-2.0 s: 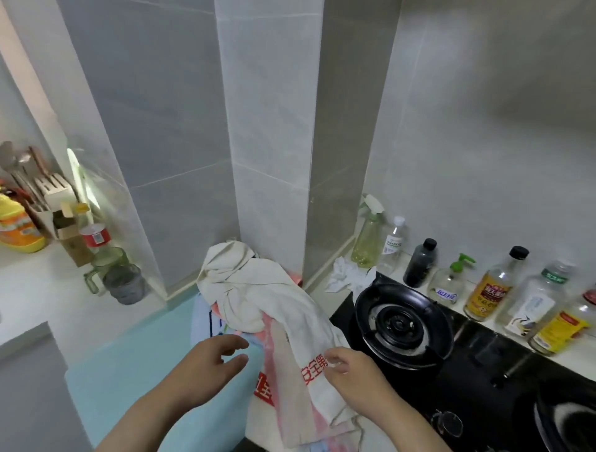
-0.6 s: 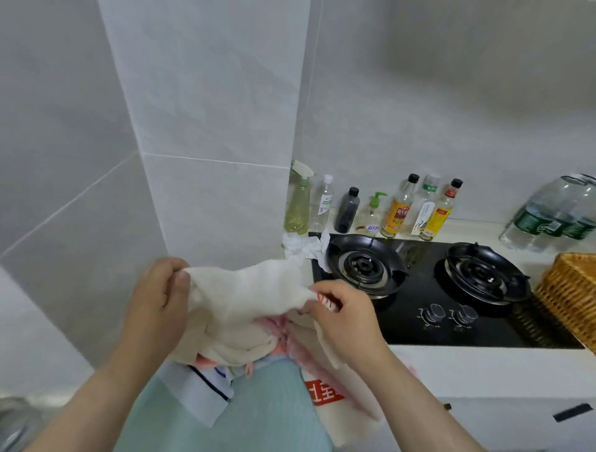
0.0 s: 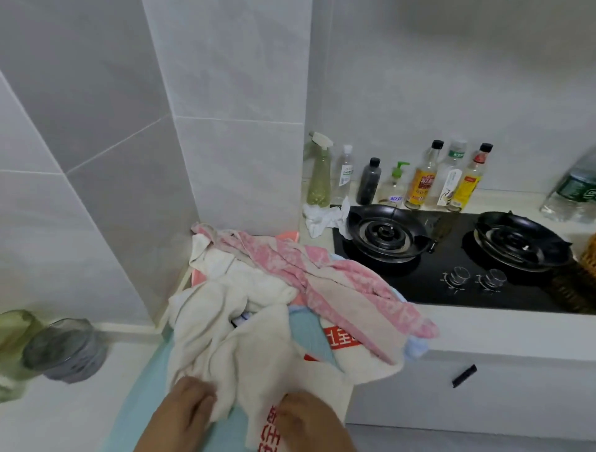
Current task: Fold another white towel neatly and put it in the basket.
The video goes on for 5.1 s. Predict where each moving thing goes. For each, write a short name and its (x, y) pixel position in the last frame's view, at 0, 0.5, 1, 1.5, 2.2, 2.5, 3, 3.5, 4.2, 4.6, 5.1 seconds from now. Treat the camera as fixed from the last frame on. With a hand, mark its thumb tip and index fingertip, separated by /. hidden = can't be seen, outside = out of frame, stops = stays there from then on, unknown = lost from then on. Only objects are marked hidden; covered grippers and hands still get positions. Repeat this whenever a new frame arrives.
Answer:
white towel with red stripe: (251, 359) (249, 368) (217, 428) (218, 441) (214, 434) (213, 428) (222, 393) (240, 406) (244, 430) (244, 427) (245, 415)
left hand: (213, 406)/(219, 391) (203, 389)/(207, 395) outside outside outside outside/(163, 449) (161, 406)/(155, 385) (228, 394)/(230, 411) (236, 434)/(250, 400) (237, 435)/(241, 440) (244, 416)/(243, 415)
right hand: (278, 405)/(273, 397) (293, 381)/(305, 365) (233, 447)/(224, 401) (266, 403)/(261, 420) (259, 430)/(227, 402) outside (271, 358)/(276, 350) (251, 400)/(253, 387) (252, 401)/(245, 410) (248, 406)/(240, 416) (244, 403)/(240, 405)

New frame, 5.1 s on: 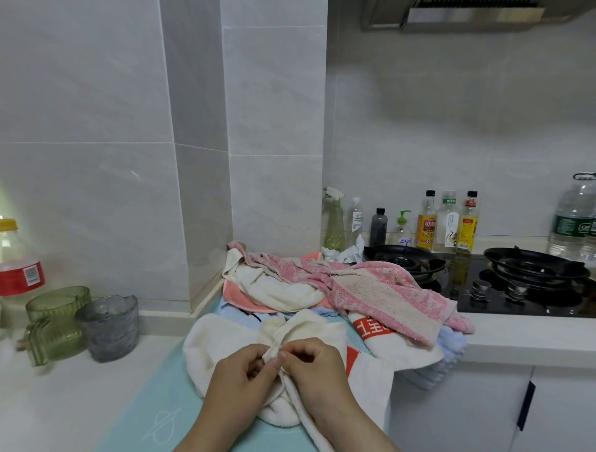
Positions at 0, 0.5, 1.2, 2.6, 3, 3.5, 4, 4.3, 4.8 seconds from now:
white towel with red stripe: (282, 368) (287, 362) (297, 351) (269, 281) (287, 239) (270, 261) (269, 290) (285, 315) (304, 345)
left hand: (282, 359)/(280, 362) (268, 373)/(274, 372) (246, 368)/(250, 354) (121, 179)/(152, 173) (115, 95)/(137, 90) (58, 79)/(75, 79) (102, 150)/(119, 150) (189, 229)/(195, 225) (255, 294)/(250, 269)
right hand: (280, 355)/(278, 353) (327, 334)/(303, 323) (335, 282)/(333, 289) (395, 178)/(393, 188) (442, 79)/(445, 68) (453, 80)/(450, 99) (417, 154)/(417, 160) (386, 243)/(384, 241) (353, 287)/(355, 271)

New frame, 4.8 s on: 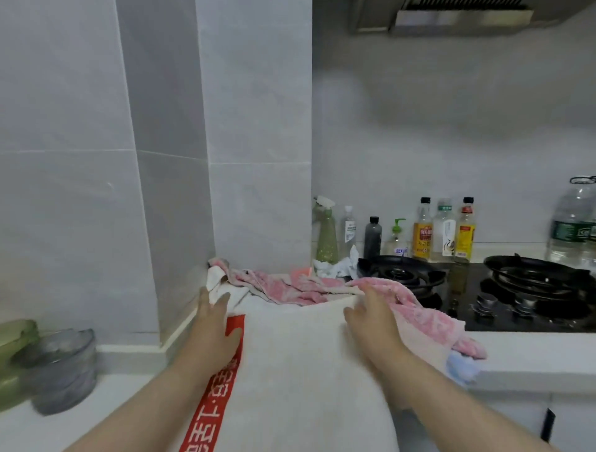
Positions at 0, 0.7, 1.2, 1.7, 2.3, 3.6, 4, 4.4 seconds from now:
white towel with red stripe: (293, 382) (289, 410) (270, 444) (270, 444) (272, 448) outside outside outside
left hand: (236, 322)/(231, 292) (259, 369)/(250, 367) outside outside outside outside outside (111, 409)/(106, 429)
right hand: (348, 311)/(350, 292) (339, 365)/(332, 365) outside outside outside outside (379, 420)/(366, 428) (344, 371)/(337, 378)

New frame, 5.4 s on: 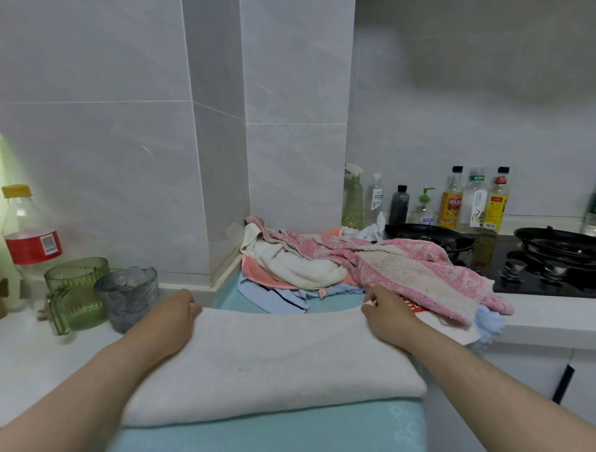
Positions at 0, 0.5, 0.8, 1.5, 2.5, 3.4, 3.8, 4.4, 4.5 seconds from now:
white towel with red stripe: (277, 362) (295, 361) (297, 361) (308, 358) (337, 371) (281, 368) (279, 374) (298, 368) (297, 369)
left hand: (196, 301)/(190, 312) (297, 367)/(275, 323) (300, 396)/(272, 325) (372, 380)/(328, 318) (336, 346)/(340, 291) (222, 366)/(239, 323) (250, 327)/(252, 292) (295, 384)/(273, 330) (303, 390)/(272, 332)
right hand: (365, 302)/(366, 305) (382, 353)/(391, 347) (402, 366)/(378, 324) (416, 350)/(400, 309) (398, 346)/(383, 326) (337, 394)/(315, 342) (319, 357)/(315, 348) (340, 362)/(345, 351) (330, 358)/(336, 354)

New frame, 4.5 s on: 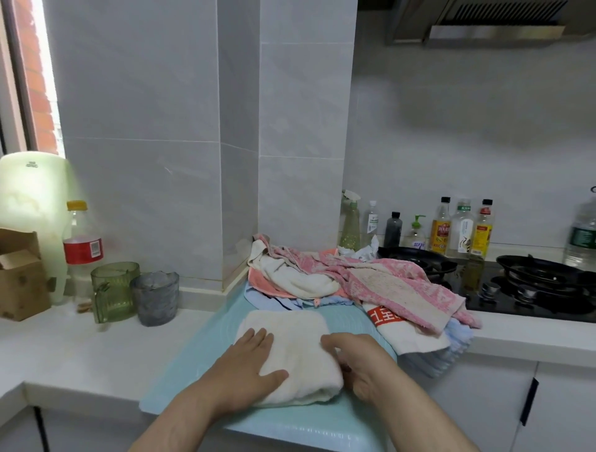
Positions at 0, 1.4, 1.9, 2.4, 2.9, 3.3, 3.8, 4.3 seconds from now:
white towel with red stripe: (291, 357) (296, 350) (298, 350) (301, 352) (301, 366) (302, 369) (297, 340) (294, 343)
left hand: (294, 368)/(272, 329) (266, 319)/(271, 311) (253, 330)/(270, 315) (273, 323)/(273, 329) (270, 363)/(272, 349) (274, 377)/(267, 344) (269, 334)/(248, 289) (267, 351)/(263, 311)
right hand: (318, 349)/(324, 348) (335, 332)/(330, 318) (344, 340)/(331, 317) (341, 317)/(331, 328) (341, 360)/(330, 342) (338, 373)/(340, 351) (335, 340)/(339, 306) (338, 355)/(328, 320)

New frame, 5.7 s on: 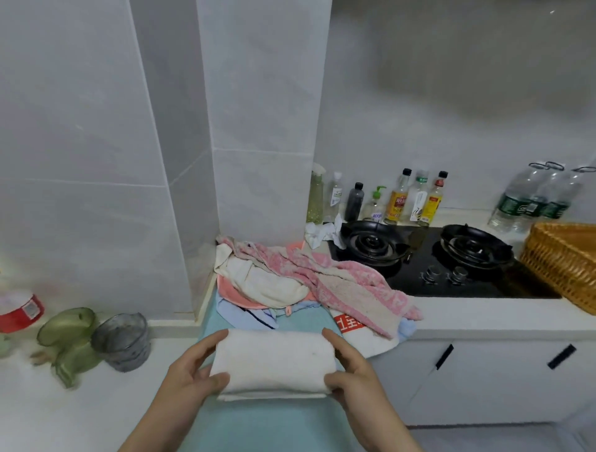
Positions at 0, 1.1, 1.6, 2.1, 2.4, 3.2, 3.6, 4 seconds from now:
white towel with red stripe: (275, 364) (513, 267) (503, 225) (550, 217) outside outside outside outside
left hand: (229, 387)/(230, 337) (461, 276)/(449, 233) (458, 236)/(461, 206) (508, 223)/(509, 201) (576, 232)/(575, 209) outside outside/(594, 244) outside/(580, 246)
right hand: (327, 389)/(316, 335) (590, 307)/(578, 259) (559, 245)/(552, 216) outside outside outside outside outside

